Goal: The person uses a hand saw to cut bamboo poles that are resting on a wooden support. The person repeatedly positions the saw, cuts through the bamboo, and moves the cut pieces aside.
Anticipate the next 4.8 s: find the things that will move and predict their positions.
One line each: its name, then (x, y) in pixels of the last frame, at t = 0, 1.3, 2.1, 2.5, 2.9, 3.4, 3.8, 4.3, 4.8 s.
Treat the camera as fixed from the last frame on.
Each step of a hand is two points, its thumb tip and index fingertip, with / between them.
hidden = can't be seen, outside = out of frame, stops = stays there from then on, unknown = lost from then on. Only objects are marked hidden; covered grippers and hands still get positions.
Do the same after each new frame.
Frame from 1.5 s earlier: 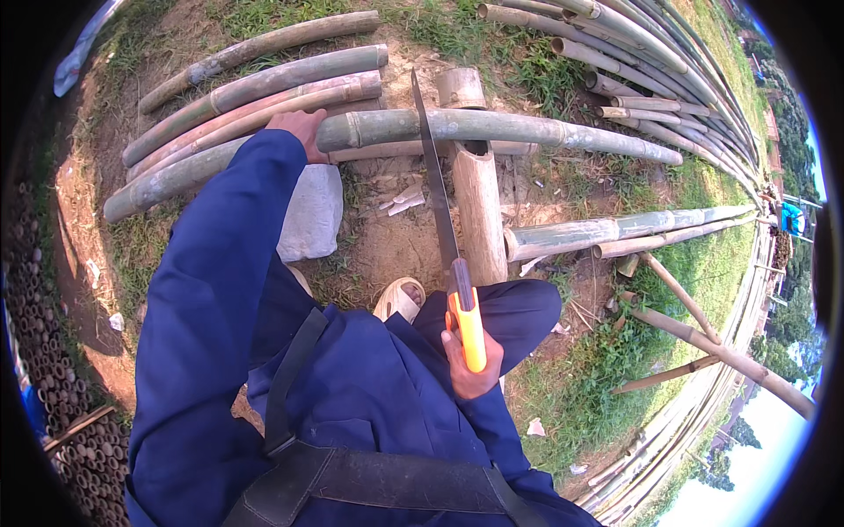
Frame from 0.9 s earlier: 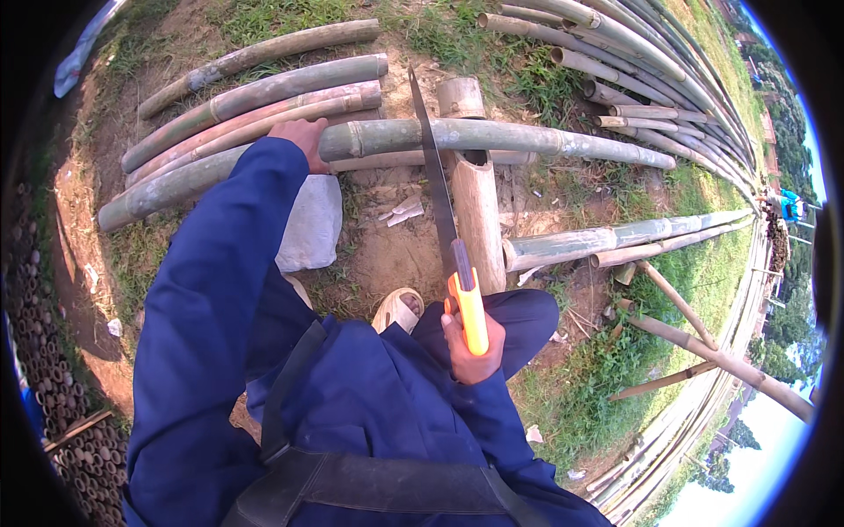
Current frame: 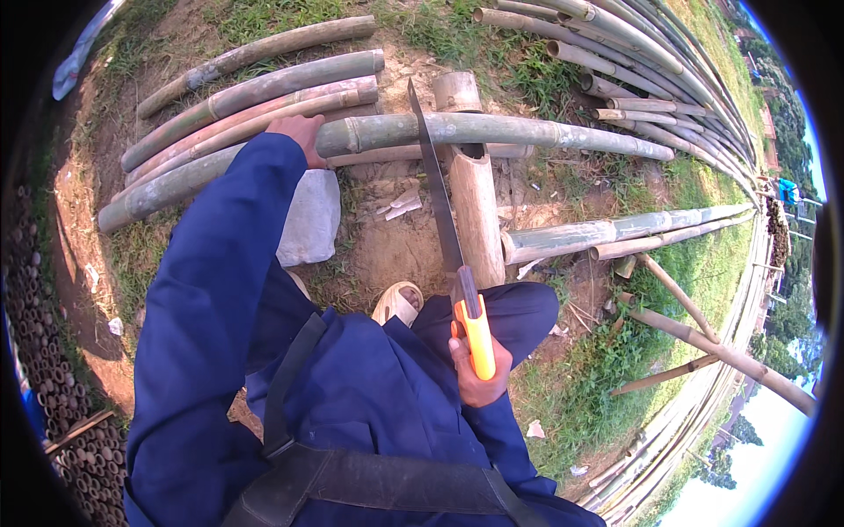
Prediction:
hand saw with orange handle: (459, 267) (435, 181) (452, 203) (454, 271) (445, 240) (452, 252) (436, 192) (435, 199) (436, 211)
right hand: (452, 342)/(462, 314) (425, 262)/(430, 255) (447, 278)/(451, 268) (449, 345)/(456, 325) (434, 315)/(439, 310) (446, 329)/(453, 305) (429, 271)/(435, 262) (432, 275)/(438, 266) (430, 286)/(436, 273)

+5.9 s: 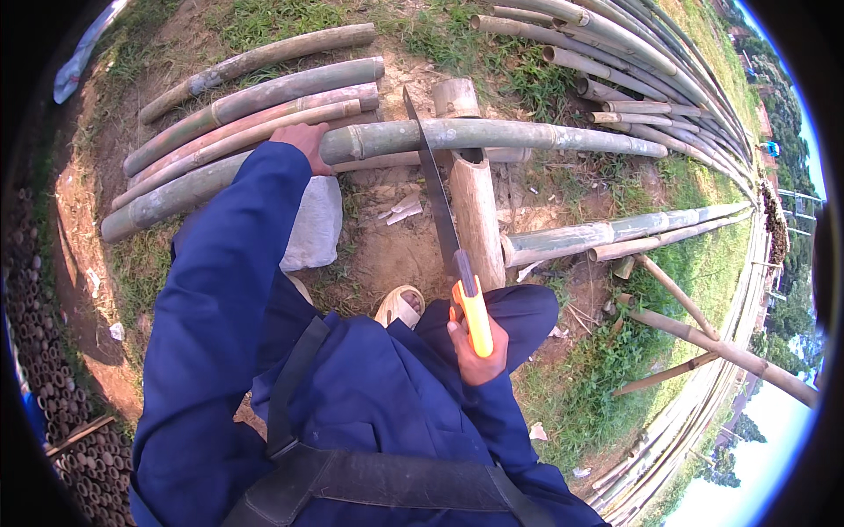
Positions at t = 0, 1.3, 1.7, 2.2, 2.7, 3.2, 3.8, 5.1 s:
hand saw with orange handle: (455, 253) (443, 160) (452, 252) (454, 257) (452, 265) (465, 273) (454, 227) (454, 263)
right hand: (450, 325)/(458, 301) (435, 222)/(442, 220) (447, 322)/(456, 299) (451, 327)/(460, 299) (444, 334)/(454, 306) (464, 343)/(472, 321) (453, 295)/(459, 281) (455, 318)/(458, 296)

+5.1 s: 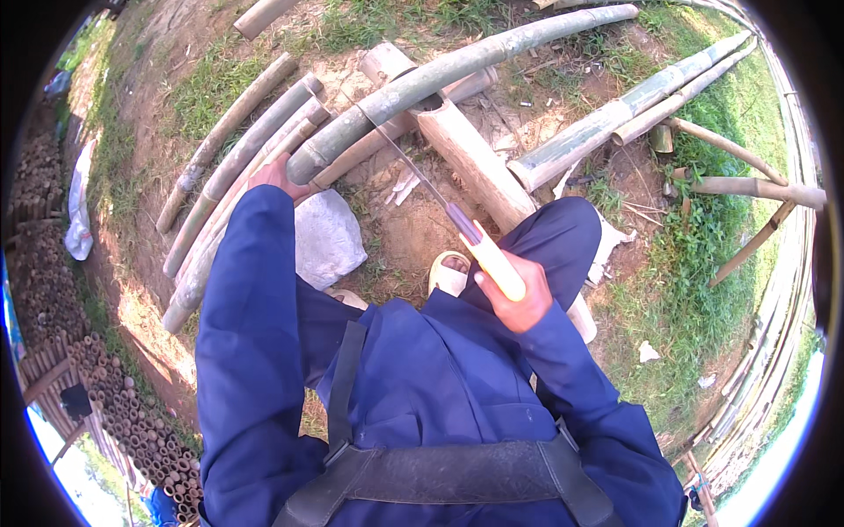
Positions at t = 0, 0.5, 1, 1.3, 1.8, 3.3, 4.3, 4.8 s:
hand saw with orange handle: (448, 208) (437, 195) (422, 173) (395, 128) (396, 141) (390, 130) (439, 183) (467, 180)
long green bamboo pole: (392, 99) (393, 97) (397, 98) (407, 93) (430, 82) (436, 82) (510, 47) (510, 47)
short green bamboo section: hidden hidden hidden hidden (332, 148) (330, 161) (258, 203) (216, 157)
left hand: (310, 188)/(286, 155) (319, 183)/(292, 153) (318, 183)/(295, 153) (324, 180)/(301, 149) (323, 184)/(306, 152) (322, 187)/(308, 157) (302, 179)/(284, 150) (267, 109)/(253, 93)
right hand: (475, 261)/(469, 238) (460, 254)/(460, 237) (448, 240)/(447, 223) (424, 201)/(431, 197) (425, 211)/(434, 207) (421, 185)/(425, 179) (475, 256)/(477, 245) (494, 276)/(495, 256)

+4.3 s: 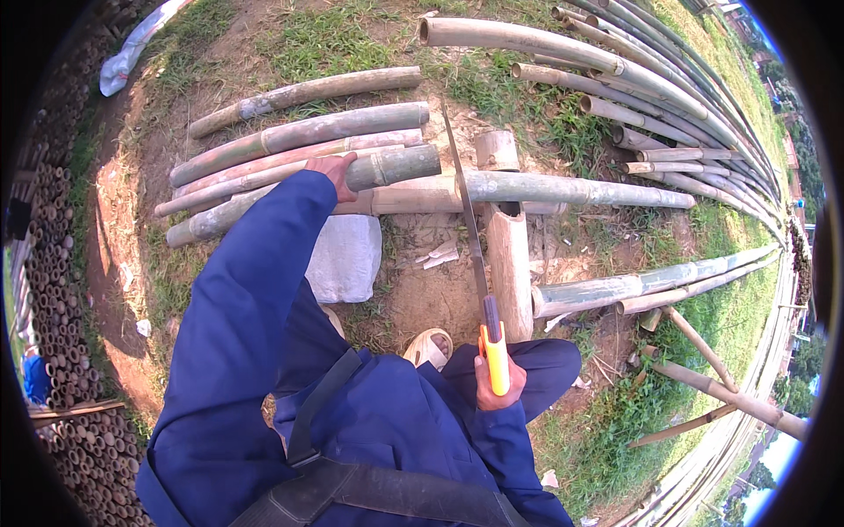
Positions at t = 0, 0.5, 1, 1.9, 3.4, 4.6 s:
hand saw with orange handle: (481, 283) (506, 295) (515, 276) (620, 351) (661, 308) (666, 320)
long green bamboo pole: (567, 190) (567, 190) (567, 190) (567, 190) (567, 190) (525, 184)
short green bamboo section: (297, 187) (285, 115) (291, 108) stops
thin tan bamboo stick: (264, 177) (264, 177) (278, 176) stops
left hand: (353, 195)/(352, 158) (360, 108)/(359, 83) (316, 175)/(321, 152) (298, 201)/(304, 182) (429, 156)/(423, 146) (353, 164)/(350, 172)
right hand: (478, 357)/(484, 349) (489, 381)/(497, 366) (495, 373)/(504, 357) (559, 382)/(563, 379) (644, 304)/(642, 308) (659, 313)/(659, 318)

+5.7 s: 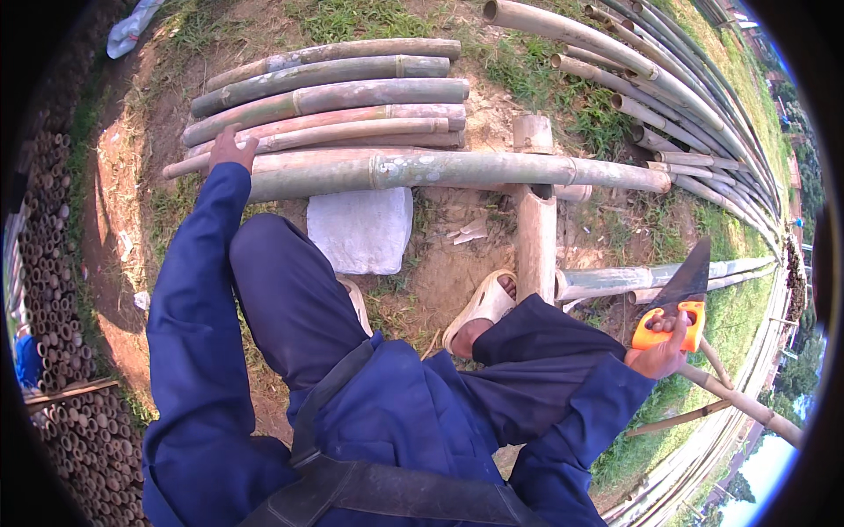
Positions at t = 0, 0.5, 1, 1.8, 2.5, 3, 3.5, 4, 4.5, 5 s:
hand saw with orange handle: (679, 296) (686, 306) (679, 299) (680, 305) (687, 316) (688, 307) (656, 257) (544, 226) (521, 219) (514, 210)
long green bamboo pole: (448, 167) (497, 186) stops
thin tan bamboo stick: (303, 136) (306, 134) (359, 127) (416, 152) (388, 161) (385, 161) (355, 160) (349, 161) (344, 165) (344, 167)
left hand: (260, 141)/(242, 132) (351, 134)/(364, 111) (391, 131)/(409, 82) (499, 181)/(504, 135) (482, 173)/(477, 149) (456, 183)/(459, 151) (406, 185)/(416, 151) (409, 186)/(409, 148) stops
right hand: (686, 314)/(680, 322) (688, 321)/(684, 324) (689, 310)/(682, 316) (688, 312)/(683, 315) (684, 327)/(685, 328) (681, 323)/(682, 324) (632, 326)/(634, 323) (545, 295)/(556, 281) (512, 290)/(519, 281) (499, 284)/(505, 286)

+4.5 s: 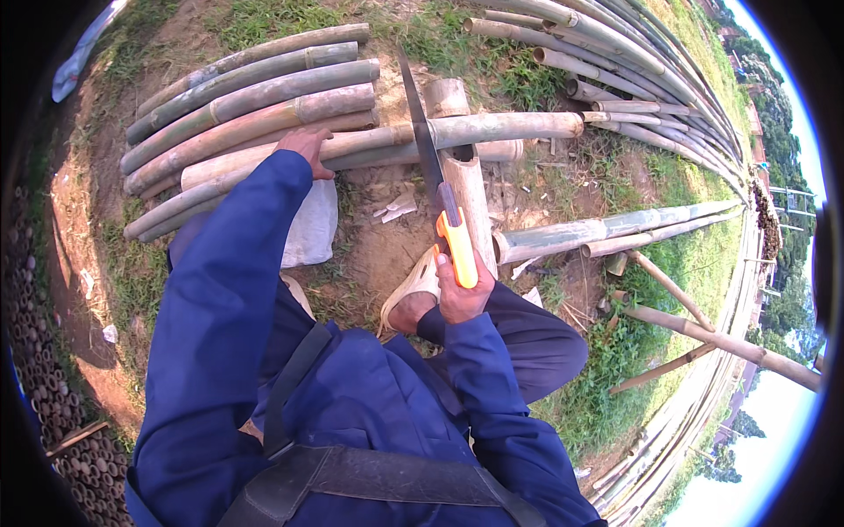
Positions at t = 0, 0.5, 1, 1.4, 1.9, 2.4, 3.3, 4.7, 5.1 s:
hand saw with orange handle: (438, 184) (432, 177) (432, 171) (430, 155) (426, 156) (426, 154) (429, 149) (424, 146) (447, 242)
long green bamboo pole: (385, 154) (385, 154) (385, 154) (385, 154) (385, 154) (385, 154) (385, 154) (360, 139) (356, 137)
thin tan bamboo stick: (270, 165) (271, 166) (269, 162) (271, 163) (268, 165) (269, 163) (271, 160) (321, 243) (321, 243)
left hand: (328, 176)/(328, 136) (327, 174)/(326, 137) (326, 173)/(326, 136) (330, 177)/(330, 140) (327, 172)/(327, 134) (327, 174)/(328, 134) (331, 174)/(332, 137) (352, 137)/(330, 143) (346, 138)/(329, 144)
right hand: (439, 259)/(446, 249) (427, 255)/(434, 256) (430, 250)/(436, 254) (424, 226)/(431, 227) (421, 232)/(427, 233) (420, 234)/(427, 238) (428, 233)/(435, 238) (420, 210)/(428, 205) (446, 304)/(453, 289)

